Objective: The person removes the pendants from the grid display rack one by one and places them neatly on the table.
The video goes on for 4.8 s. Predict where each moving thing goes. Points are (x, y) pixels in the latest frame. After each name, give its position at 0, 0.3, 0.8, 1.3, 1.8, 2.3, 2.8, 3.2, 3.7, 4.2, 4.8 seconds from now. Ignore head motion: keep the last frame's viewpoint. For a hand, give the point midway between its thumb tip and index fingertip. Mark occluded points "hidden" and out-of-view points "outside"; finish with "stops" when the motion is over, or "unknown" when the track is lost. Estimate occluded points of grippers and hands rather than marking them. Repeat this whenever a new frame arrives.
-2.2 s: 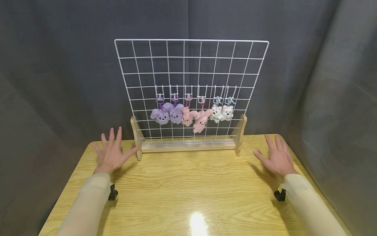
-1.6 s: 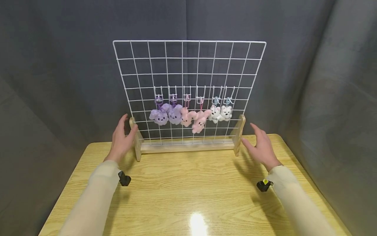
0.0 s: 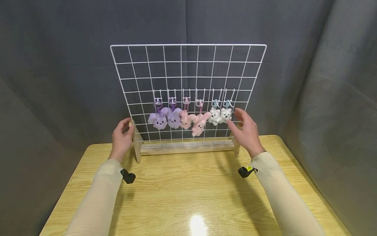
white plush bear pendant: (226, 115) (226, 115) (224, 115) (224, 116) (223, 118) (224, 121) (227, 122) (229, 124) (231, 129) (232, 140) (234, 154)
right hand: (230, 114) (229, 113) (226, 112) (225, 111) (224, 108) (225, 112) (226, 111) (226, 111) (227, 115) (226, 127) (226, 140)

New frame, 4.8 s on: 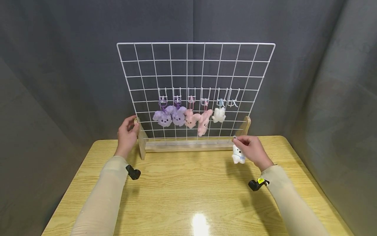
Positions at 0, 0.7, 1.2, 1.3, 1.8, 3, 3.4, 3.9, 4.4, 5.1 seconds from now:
white plush bear pendant: (239, 154) (238, 166) (239, 171) (239, 172) (238, 175) stops
right hand: (231, 140) (231, 153) (231, 157) (231, 158) (230, 161) (232, 153) (230, 137) (224, 118) (220, 113) (216, 113)

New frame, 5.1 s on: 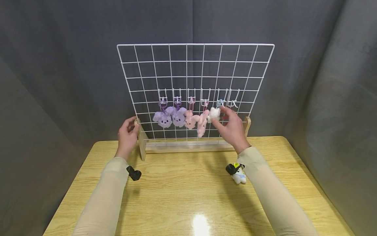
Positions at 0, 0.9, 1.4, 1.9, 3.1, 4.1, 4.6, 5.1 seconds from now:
white plush bear pendant: (214, 115) (213, 116) (215, 119) (214, 121) (217, 127) (217, 130) (215, 142) (215, 152)
right hand: (215, 114) (214, 115) (217, 111) (215, 113) (219, 117) (219, 121) (215, 133) (214, 143)

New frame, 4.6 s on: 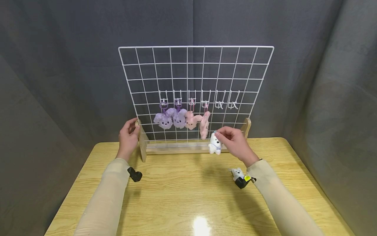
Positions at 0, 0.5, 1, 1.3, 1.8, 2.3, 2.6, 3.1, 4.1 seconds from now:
white plush bear pendant: (215, 144) (215, 153) (216, 160) (218, 165) (222, 173) (224, 176) stops
right hand: (215, 134) (214, 144) (215, 150) (216, 154) (219, 162) (220, 164) (221, 166) (220, 164) (216, 142)

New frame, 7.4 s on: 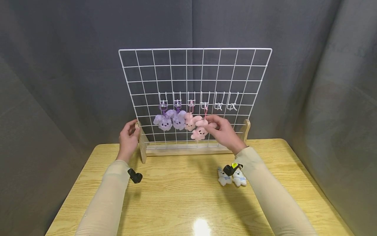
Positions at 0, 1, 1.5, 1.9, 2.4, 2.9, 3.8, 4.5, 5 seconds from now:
pink plush bunny pendant: (200, 130) (206, 136) (206, 138) (206, 144) (204, 153) (204, 161) (207, 173) (209, 179) (209, 178)
right hand: (204, 122) (207, 122) (206, 124) (204, 130) (201, 138) (200, 146) (201, 158) (202, 164) (203, 165)

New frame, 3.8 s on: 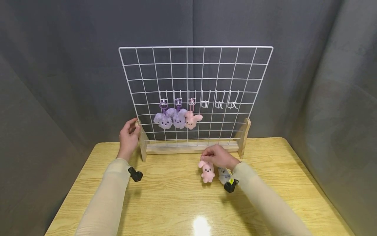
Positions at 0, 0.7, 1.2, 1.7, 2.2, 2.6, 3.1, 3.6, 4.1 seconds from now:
right hand: (201, 156) (202, 163) (203, 163) (203, 163) (205, 157) (206, 143) (202, 130) (199, 120) (195, 116)

